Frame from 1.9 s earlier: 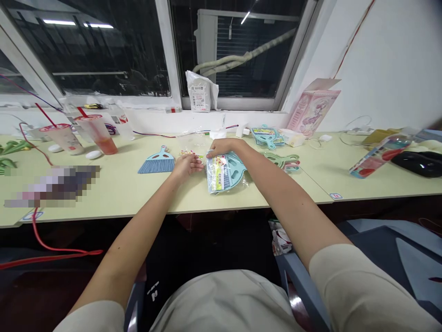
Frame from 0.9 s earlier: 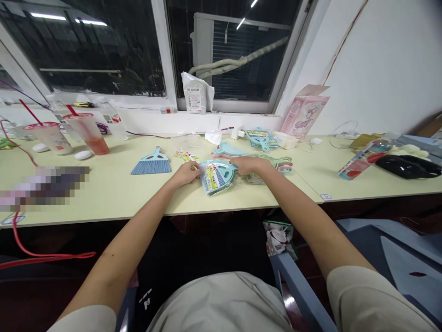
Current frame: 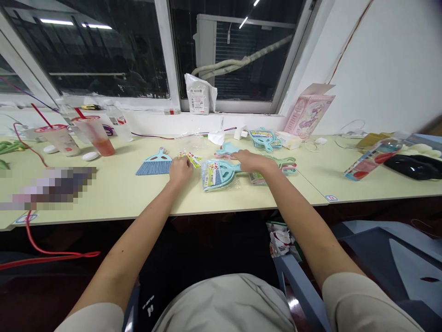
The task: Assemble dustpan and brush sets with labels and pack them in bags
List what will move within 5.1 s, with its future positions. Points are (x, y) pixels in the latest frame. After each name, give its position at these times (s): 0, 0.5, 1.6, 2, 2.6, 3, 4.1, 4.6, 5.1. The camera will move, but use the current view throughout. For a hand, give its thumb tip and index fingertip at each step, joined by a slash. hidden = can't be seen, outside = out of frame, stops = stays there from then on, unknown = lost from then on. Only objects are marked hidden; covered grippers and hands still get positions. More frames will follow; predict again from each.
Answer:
small blue brush: (156, 163) (155, 165) (153, 164) (156, 154) (155, 167) (164, 154) (205, 149) (203, 156) (203, 157)
small blue dustpan: (229, 149) (223, 151) (217, 136) (215, 130) (211, 136) (208, 140) (203, 147) (201, 158) (201, 159)
left hand: (189, 163)/(189, 163) (173, 165)/(163, 160) (172, 162)/(166, 161) (175, 156)/(169, 152) (176, 164)/(169, 161) (180, 156)/(174, 153) (209, 170)/(213, 163) (196, 157)/(190, 150) (195, 155)/(189, 153)
right hand: (239, 169)/(228, 159) (225, 150)/(219, 152) (219, 149)/(218, 147) (219, 135)/(218, 138) (234, 137)/(239, 145) (229, 141)/(237, 147) (222, 147)/(232, 154) (223, 148)/(233, 152) (221, 147)/(224, 148)

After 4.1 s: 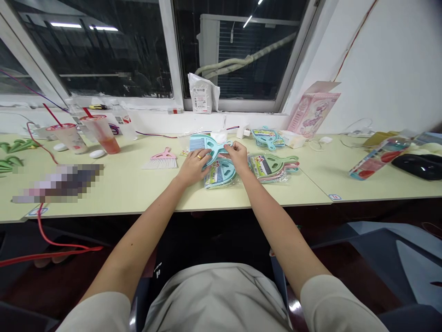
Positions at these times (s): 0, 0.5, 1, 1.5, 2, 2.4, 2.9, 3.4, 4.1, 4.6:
small blue brush: (207, 146) (204, 153) (204, 154) (202, 154) (203, 154) (218, 138) (214, 146) (213, 149) (212, 152) (214, 148)
small blue dustpan: (205, 145) (203, 155) (203, 156) (201, 156) (201, 155) (217, 139) (213, 148) (212, 151) (211, 154) (213, 150)
yellow printed label: hidden hidden hidden hidden hidden (195, 158) (191, 156) (192, 146) (179, 143) (206, 147)
left hand: (211, 167)/(215, 160) (198, 155)/(193, 148) (197, 153)/(191, 151) (198, 153)/(189, 150) (198, 152)/(190, 149) (194, 160)/(192, 154) (202, 168)/(197, 167) (191, 147)/(190, 149) (174, 141)/(177, 141) (207, 158)/(207, 156)
right hand: (224, 145)/(234, 152) (224, 146)/(235, 150) (223, 145)/(226, 146) (218, 149)/(224, 148) (218, 150)/(226, 148) (236, 140)/(241, 144) (233, 141)/(237, 144) (230, 143)/(234, 144) stops

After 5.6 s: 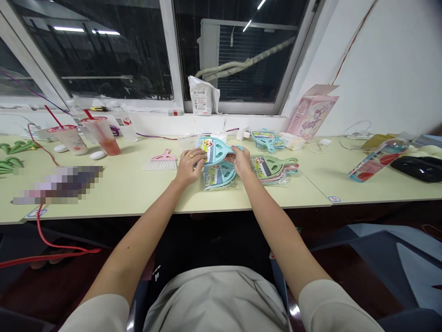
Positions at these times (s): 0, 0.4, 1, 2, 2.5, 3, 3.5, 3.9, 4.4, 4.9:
small blue brush: (215, 150) (216, 151) (219, 140) (219, 140) (214, 144) (205, 153) (202, 157) stops
small blue dustpan: (214, 152) (215, 153) (218, 141) (218, 141) (213, 145) (204, 155) (201, 159) stops
yellow printed label: (207, 150) (208, 151) (213, 139) (214, 138) (208, 143) (191, 162) (190, 157) (192, 155) (196, 156) (195, 158)
clear plastic bag: hidden hidden (189, 148) (196, 163) (204, 164) (212, 169) stops
left hand: (203, 160)/(208, 160) (200, 159)/(207, 155) (182, 151)/(182, 148) (186, 158)/(184, 155) (184, 151)/(187, 154) (192, 153)/(193, 152) (188, 154)/(188, 152) (190, 151)/(190, 149) (198, 158)/(198, 151) (198, 154)/(194, 146)
right hand: (230, 145)/(234, 147) (231, 146)/(234, 147) (237, 137)/(239, 138) (237, 137)/(239, 139) (231, 139)/(235, 141) (239, 145)/(241, 152) (230, 147)/(234, 155) (219, 146)/(227, 146) (219, 151)/(228, 147) (221, 153)/(226, 148)

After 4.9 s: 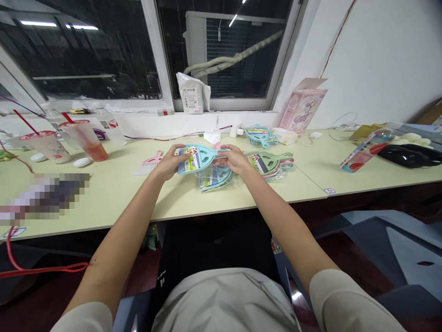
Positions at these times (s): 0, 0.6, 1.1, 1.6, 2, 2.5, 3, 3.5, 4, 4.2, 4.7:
small blue brush: (198, 158) (199, 155) (189, 152) (190, 156) (190, 157) (189, 158) (189, 157) (189, 156) (190, 155) (194, 157) (200, 156)
small blue dustpan: (197, 160) (198, 157) (188, 154) (189, 158) (188, 159) (188, 160) (188, 159) (187, 158) (188, 157) (193, 159) (199, 157)
yellow printed label: (190, 160) (192, 156) (182, 153) (183, 156) (183, 157) (182, 158) (182, 158) (182, 156) (183, 156) (187, 157) (193, 155)
clear plastic bag: (210, 170) (211, 170) (216, 169) (215, 169) (228, 157) (230, 145) (226, 157) (224, 154) (225, 149) (220, 153) (213, 159)
left hand: (193, 155)/(187, 146) (183, 151)/(186, 150) (175, 154)/(175, 149) (175, 156)/(172, 150) (175, 158)/(173, 151) (175, 156)/(171, 151) (175, 158)/(172, 151) (174, 157)/(172, 151) (175, 157)/(174, 151) (178, 157)/(178, 151) (182, 156)/(185, 151)
right hand: (216, 153)/(222, 147) (216, 152)/(222, 147) (234, 157)/(242, 158) (232, 165)/(234, 162) (244, 146)/(247, 146) (248, 142)/(255, 144) (241, 144)/(248, 147) (234, 148)/(243, 150) (232, 148)/(239, 148) (232, 149)/(236, 149) (225, 153)/(230, 150)

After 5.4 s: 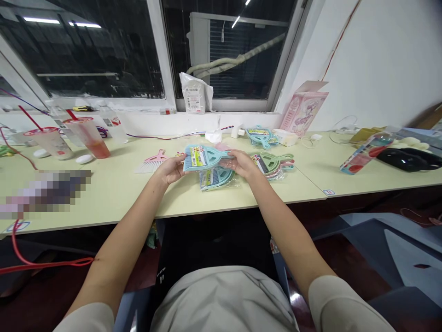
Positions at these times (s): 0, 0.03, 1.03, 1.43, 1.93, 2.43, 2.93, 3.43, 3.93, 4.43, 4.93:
small blue brush: (205, 157) (205, 157) (203, 159) (210, 159) (207, 164) (208, 161) (205, 169) (207, 169) stops
small blue dustpan: (204, 159) (204, 159) (202, 161) (209, 161) (206, 166) (207, 162) (204, 170) (207, 171) stops
yellow printed label: (198, 157) (198, 157) (196, 159) (203, 159) (199, 162) (200, 163) (201, 163) (205, 158) (208, 153) stops
clear plastic bag: (210, 160) (210, 160) (208, 162) (208, 161) (204, 163) (205, 159) (204, 166) (207, 168) stops
right hand: (227, 155)/(227, 151) (227, 155)/(227, 151) (227, 150)/(224, 151) (233, 153)/(234, 151) (229, 167)/(228, 159) (222, 164)/(223, 157) (214, 176)/(218, 163) (223, 149)/(226, 152) (216, 156)/(218, 151) stops

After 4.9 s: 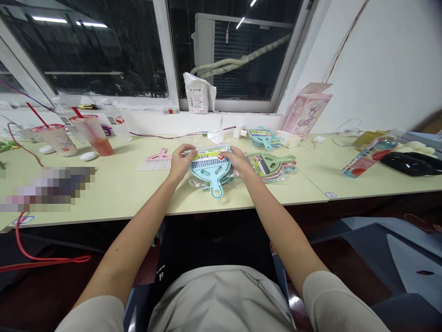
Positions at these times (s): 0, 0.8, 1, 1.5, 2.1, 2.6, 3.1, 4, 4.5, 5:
yellow printed label: (211, 154) (209, 154) (209, 157) (210, 159) (211, 164) (214, 159) (213, 158) (210, 161) (207, 159) (206, 155)
left hand: (196, 151)/(196, 150) (197, 153)/(190, 145) (197, 155)/(189, 147) (194, 154)/(191, 151) (195, 153)/(192, 157) (195, 152)/(188, 151) (192, 153)/(193, 156) (197, 155)/(189, 158) (188, 150)/(184, 156) (185, 147)/(182, 154)
right hand: (219, 154)/(221, 151) (220, 153)/(223, 150) (220, 150)/(223, 150) (226, 154)/(226, 153) (222, 157)/(224, 150) (227, 150)/(232, 144) (227, 149)/(231, 144) (224, 152)/(227, 146) (226, 149)/(225, 157) (226, 147)/(229, 150)

